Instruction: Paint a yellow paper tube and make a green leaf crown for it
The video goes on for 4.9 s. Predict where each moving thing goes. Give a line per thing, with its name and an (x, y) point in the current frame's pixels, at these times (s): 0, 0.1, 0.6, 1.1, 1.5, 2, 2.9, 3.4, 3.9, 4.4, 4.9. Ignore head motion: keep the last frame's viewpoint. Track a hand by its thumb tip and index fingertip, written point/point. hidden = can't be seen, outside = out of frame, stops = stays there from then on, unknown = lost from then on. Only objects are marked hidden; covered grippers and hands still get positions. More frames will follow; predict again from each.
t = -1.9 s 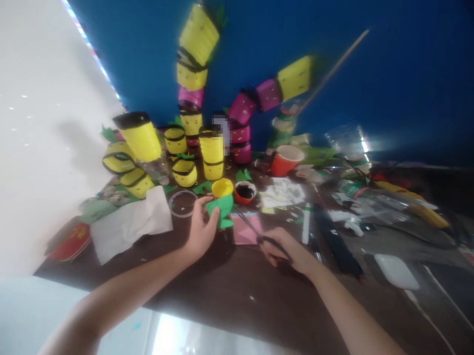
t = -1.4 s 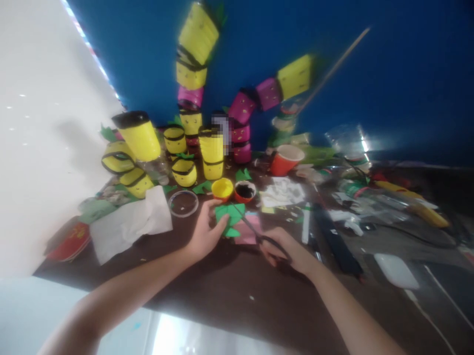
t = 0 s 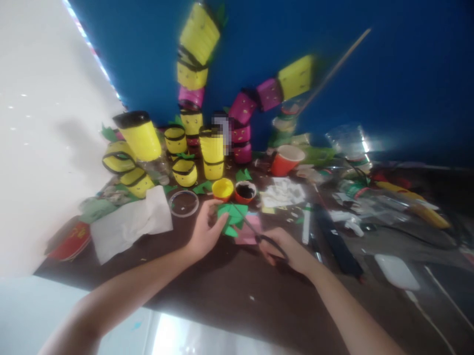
green paper leaf cutout: (233, 217) (233, 217) (234, 214) (234, 215) (234, 215) (233, 215) (233, 215) (233, 215) (233, 215) (240, 221) (244, 222)
left hand: (227, 214)/(222, 205) (228, 215)/(223, 207) (223, 211)/(227, 201) (222, 211)/(227, 200) (222, 211)/(227, 200) (222, 211)/(227, 200) (221, 211)/(226, 200) (221, 211)/(225, 200) (221, 210)/(225, 200) (232, 219)/(223, 199) (235, 221)/(228, 211)
right hand: (255, 239)/(271, 259) (255, 240)/(271, 258) (255, 245)/(274, 258) (257, 249)/(275, 259) stops

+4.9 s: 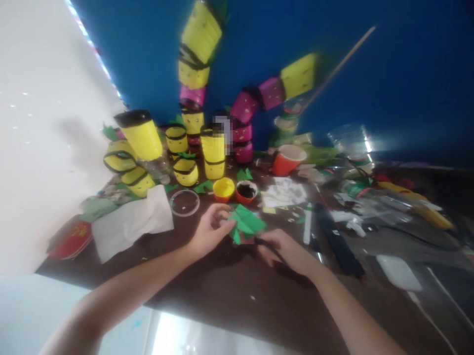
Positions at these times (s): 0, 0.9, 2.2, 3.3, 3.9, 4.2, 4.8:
left hand: (236, 221)/(230, 211) (236, 220)/(234, 226) (235, 219)/(228, 228) stops

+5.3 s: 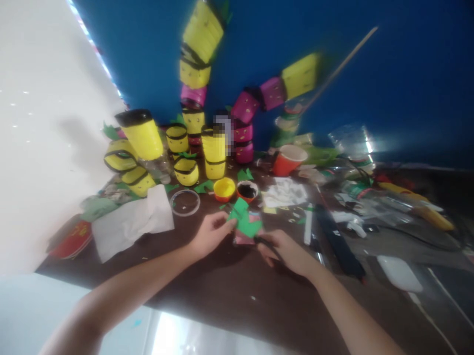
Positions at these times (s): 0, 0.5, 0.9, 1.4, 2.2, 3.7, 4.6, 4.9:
green paper leaf cutout: (244, 219) (244, 219) (244, 220) (245, 222) (245, 226) (244, 224) (249, 235) (246, 235)
black-handled scissors: (257, 239) (257, 238) (257, 239) (259, 241) (260, 242) (264, 237) (268, 223) (267, 224)
left hand: (236, 219)/(231, 229) (236, 220)/(231, 229) (235, 220)/(229, 229) (233, 216)/(228, 227) (233, 218)/(228, 229) (229, 217)/(227, 227) (246, 234)/(246, 226) (241, 228)/(236, 217)
right hand: (252, 242)/(261, 258) (252, 241)/(267, 261) (252, 245)/(256, 259) (253, 249)/(263, 261) (259, 251)/(270, 261) (258, 241)/(275, 257) (254, 238)/(261, 241) (254, 234)/(260, 245)

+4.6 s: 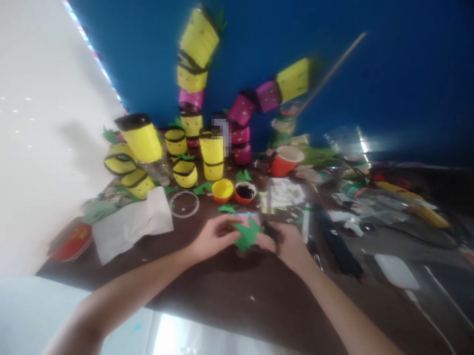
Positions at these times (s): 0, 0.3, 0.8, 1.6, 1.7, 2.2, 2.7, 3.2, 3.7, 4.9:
green paper leaf cutout: (247, 235) (244, 236) (230, 211) (227, 203) (227, 203) (233, 206) stops
black-handled scissors: (265, 223) (264, 224) (259, 230) (257, 235) (255, 236) (253, 235) (253, 232) stops
left hand: (243, 234)/(244, 226) (239, 229)/(234, 217) (226, 216)/(224, 217) (223, 211)/(221, 204) (224, 212)/(222, 204) (229, 218)/(229, 208) stops
right hand: (252, 238)/(259, 241) (251, 234)/(258, 245) (257, 233)/(257, 250) (254, 235)/(256, 254) (252, 237)/(254, 255) (251, 235)/(252, 253) (253, 231)/(251, 248) stops

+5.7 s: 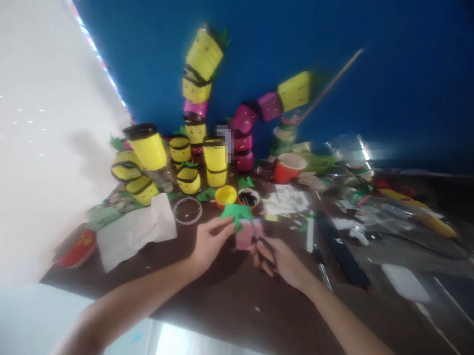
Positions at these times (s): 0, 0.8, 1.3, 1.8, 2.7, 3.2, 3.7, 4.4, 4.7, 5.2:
green paper leaf cutout: (236, 213) (236, 213) (237, 213) (238, 214) (228, 207) (228, 206) (228, 206) (229, 207) (231, 208) (239, 215)
left hand: (234, 226)/(233, 217) (233, 224)/(232, 216) (234, 225)/(233, 217) (235, 226)/(234, 217) (226, 219)/(223, 209) (226, 218)/(223, 209) (227, 217)/(223, 208) (227, 218)/(223, 209) (227, 219)/(224, 210) (235, 227)/(233, 218)
right hand: (254, 239)/(253, 254) (253, 242)/(255, 255) (255, 240)/(255, 255) (257, 240)/(256, 255) (260, 244)/(258, 261) (260, 244)/(258, 262) (260, 244)/(258, 262) (261, 243)/(260, 262) (263, 240)/(261, 259) (259, 241)/(257, 258)

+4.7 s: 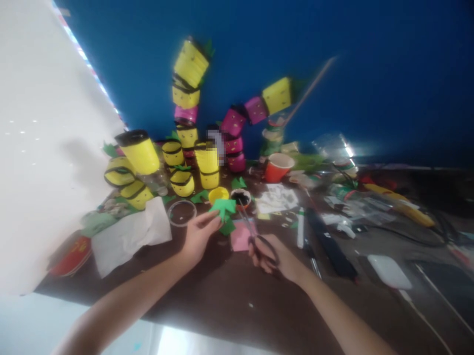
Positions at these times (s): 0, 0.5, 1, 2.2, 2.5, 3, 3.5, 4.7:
green paper leaf cutout: (223, 208) (230, 214) stops
left hand: (219, 219)/(217, 210) (226, 226)/(225, 217) stops

